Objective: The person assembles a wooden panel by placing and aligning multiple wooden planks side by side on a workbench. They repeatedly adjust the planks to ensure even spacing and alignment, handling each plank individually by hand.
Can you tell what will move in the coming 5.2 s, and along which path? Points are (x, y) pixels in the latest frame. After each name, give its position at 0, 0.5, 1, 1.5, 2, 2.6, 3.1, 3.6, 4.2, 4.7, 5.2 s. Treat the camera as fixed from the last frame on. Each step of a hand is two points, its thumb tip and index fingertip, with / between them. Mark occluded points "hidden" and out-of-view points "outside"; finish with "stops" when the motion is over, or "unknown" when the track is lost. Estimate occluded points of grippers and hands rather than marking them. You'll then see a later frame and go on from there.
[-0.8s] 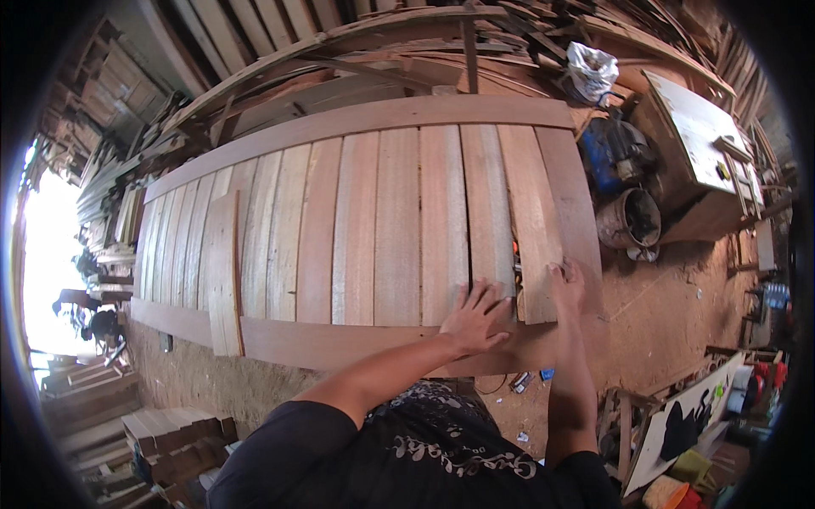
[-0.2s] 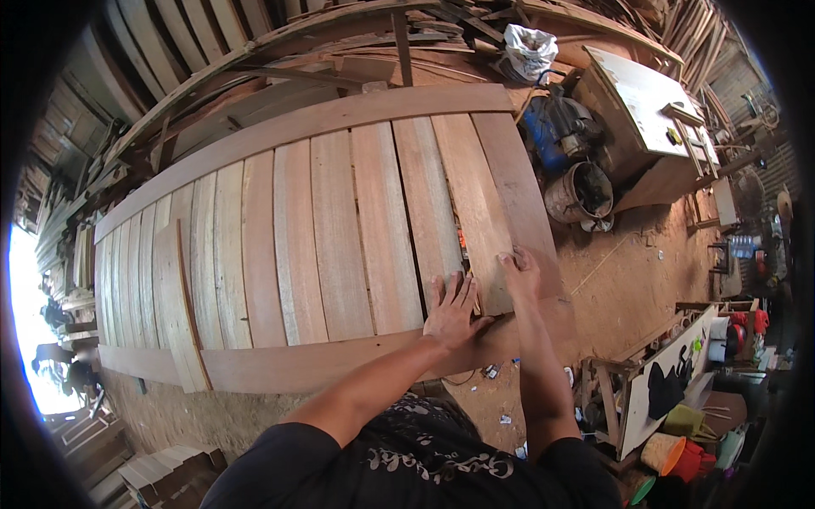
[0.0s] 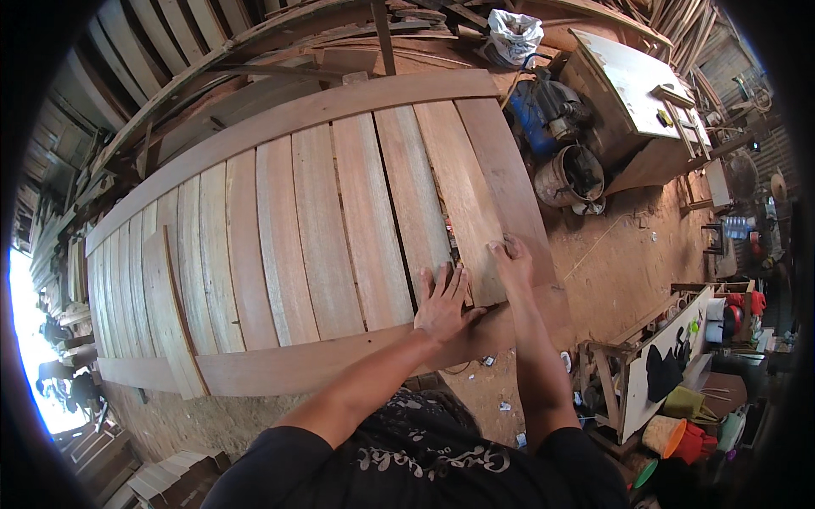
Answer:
left hand: (484, 310)/(462, 268) (480, 311)/(467, 272) (472, 309)/(461, 270) (475, 309)/(462, 270) (480, 307)/(466, 268) (468, 314)/(460, 276) (466, 319)/(457, 281) (464, 305)/(452, 270) (466, 307)/(453, 275) (462, 306)/(450, 275) (483, 375)/(490, 362)
right hand: (493, 244)/(502, 234) (495, 244)/(506, 235) (499, 260)/(509, 254) (505, 276)/(515, 267) (507, 273)/(518, 263) (498, 308)/(506, 272) (498, 307)/(506, 275) (498, 297)/(504, 270) (500, 298)/(508, 287) (500, 295)/(508, 286) (507, 288)/(507, 277)

